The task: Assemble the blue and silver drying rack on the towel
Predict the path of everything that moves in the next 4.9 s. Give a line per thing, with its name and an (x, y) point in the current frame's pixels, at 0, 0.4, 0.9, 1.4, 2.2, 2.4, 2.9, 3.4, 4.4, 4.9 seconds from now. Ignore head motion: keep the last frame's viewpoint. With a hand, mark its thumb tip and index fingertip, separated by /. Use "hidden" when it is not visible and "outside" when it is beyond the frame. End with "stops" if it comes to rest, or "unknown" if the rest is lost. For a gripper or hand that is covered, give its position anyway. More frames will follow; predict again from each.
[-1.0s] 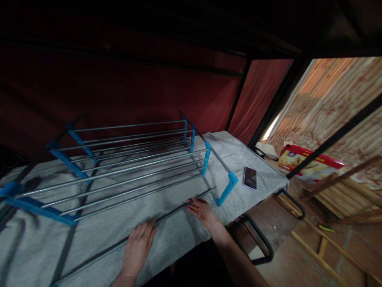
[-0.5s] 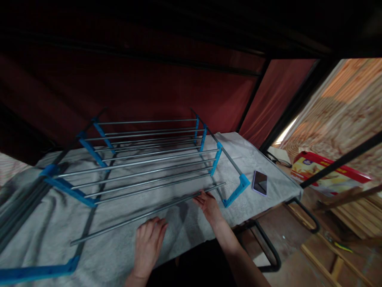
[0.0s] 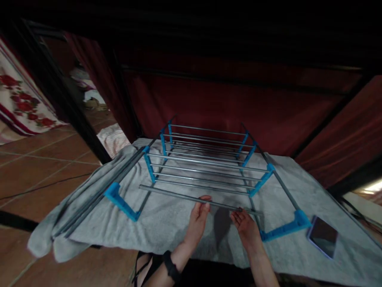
silver metal rod: (196, 199) (187, 183) (227, 187) (208, 210) (197, 211) (199, 212) (198, 212) (198, 210) (197, 205) (198, 206)
left hand: (208, 204)/(210, 199) (202, 195)/(205, 191) (217, 196)/(223, 183) (212, 215)/(219, 206) (187, 213)/(190, 209) (187, 215)/(190, 210) (185, 217)/(187, 210) (186, 214)/(188, 208) (182, 206)/(184, 201) (180, 207)/(185, 202)
right hand: (243, 212)/(241, 211) (233, 211)/(228, 212) (235, 211)/(232, 208) (240, 218)/(239, 211) (243, 218)/(245, 219) (246, 220)/(248, 221) (248, 224)/(250, 225) (250, 214)/(252, 219) (243, 211)/(245, 213) (243, 213)/(245, 215)

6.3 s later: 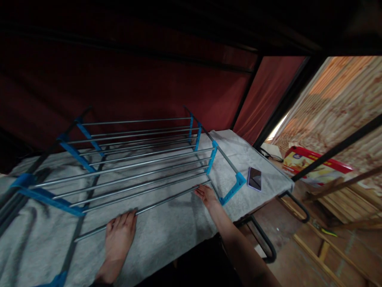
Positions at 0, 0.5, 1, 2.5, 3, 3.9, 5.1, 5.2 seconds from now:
silver metal rod: (155, 205) (156, 204) (156, 205) (158, 217) (158, 218) (162, 218) (156, 213) (156, 211)
left hand: (135, 220)/(136, 212) (136, 220)/(136, 214) (136, 220)/(136, 214) (141, 234)/(142, 225) (138, 235)/(142, 226) (138, 236)/(140, 230) (138, 225)/(144, 215) (139, 225)/(142, 215)
right hand: (199, 185)/(202, 187) (198, 184)/(202, 186) (200, 184)/(202, 187) (204, 191)/(206, 194) (205, 198)/(206, 197) (207, 198)/(208, 198) (202, 198)/(201, 198) (202, 197)/(202, 197)

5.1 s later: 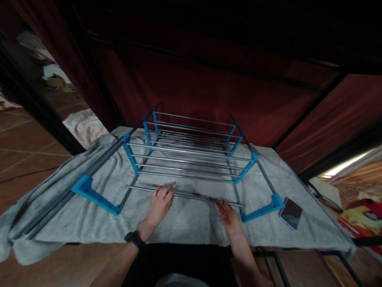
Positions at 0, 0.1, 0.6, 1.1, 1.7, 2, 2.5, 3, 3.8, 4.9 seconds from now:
silver metal rod: (184, 195) (185, 194) (158, 180) (210, 151) (196, 184) (193, 188) (186, 192) (181, 198) (186, 205) (184, 209)
left hand: (170, 197)/(176, 192) (171, 197)/(176, 191) (190, 194)/(190, 183) (190, 179)/(192, 173) (191, 190)/(195, 182) (188, 193)/(192, 186) (184, 196)/(186, 191) (177, 201)/(179, 199) (174, 208)/(177, 206) (172, 212)/(175, 210)
right hand: (225, 202)/(224, 202) (225, 201)/(225, 201) (217, 196)/(218, 197) (216, 196)/(213, 195) (238, 188)/(238, 183) (239, 189)/(239, 185) (232, 194)/(232, 193) (225, 203)/(227, 206) (228, 207)/(230, 206) (228, 209)/(229, 208)

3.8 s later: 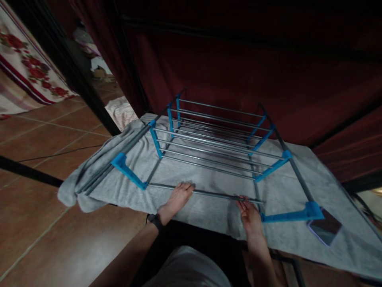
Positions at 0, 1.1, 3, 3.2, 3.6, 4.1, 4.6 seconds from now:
silver metal rod: (202, 192) (200, 195) (201, 196) (201, 196) (200, 195) (198, 196) (197, 198)
right hand: (245, 202)/(247, 201) (245, 204)/(247, 203) (253, 208)/(252, 206) (251, 210)/(249, 207) (269, 225)/(272, 223) (266, 221)/(264, 214) (266, 223)/(262, 215)

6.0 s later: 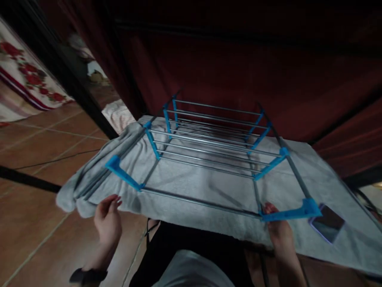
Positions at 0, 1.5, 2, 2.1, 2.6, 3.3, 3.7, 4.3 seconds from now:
right hand: (272, 210)/(270, 207) (268, 209)/(266, 204) (270, 208)/(267, 204) (271, 207)/(267, 204) (271, 205)/(267, 202) (270, 204)/(269, 200) (273, 206)/(268, 201) (272, 205)/(268, 198)

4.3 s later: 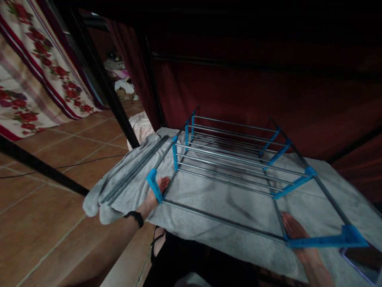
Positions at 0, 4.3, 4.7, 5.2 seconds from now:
silver metal rod: (141, 166) (238, 213) (224, 208) (221, 201)
left hand: (160, 178)/(168, 178) (196, 220)/(197, 214) (203, 211)/(206, 209) (200, 202)/(206, 198)
right hand: (297, 227)/(291, 219) (294, 203)/(294, 210) (277, 208)/(279, 210) (258, 210)/(258, 209)

